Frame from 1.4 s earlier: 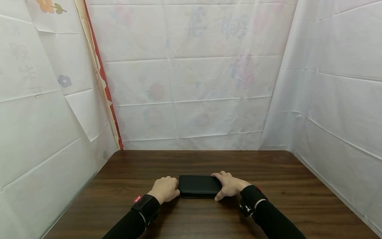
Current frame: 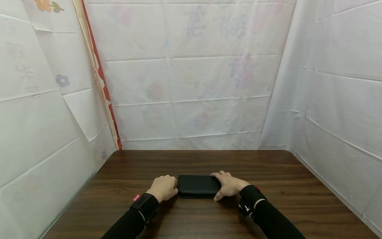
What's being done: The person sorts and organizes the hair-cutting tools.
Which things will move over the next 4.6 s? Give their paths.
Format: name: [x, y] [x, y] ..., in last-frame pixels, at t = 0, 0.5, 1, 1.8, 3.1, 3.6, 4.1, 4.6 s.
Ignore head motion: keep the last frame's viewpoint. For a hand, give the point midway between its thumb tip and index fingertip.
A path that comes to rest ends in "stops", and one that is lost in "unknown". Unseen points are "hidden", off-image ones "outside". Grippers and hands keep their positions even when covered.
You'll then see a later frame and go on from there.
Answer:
left hand: [169, 192] [168, 191] [169, 190] [168, 189] [169, 186] stops

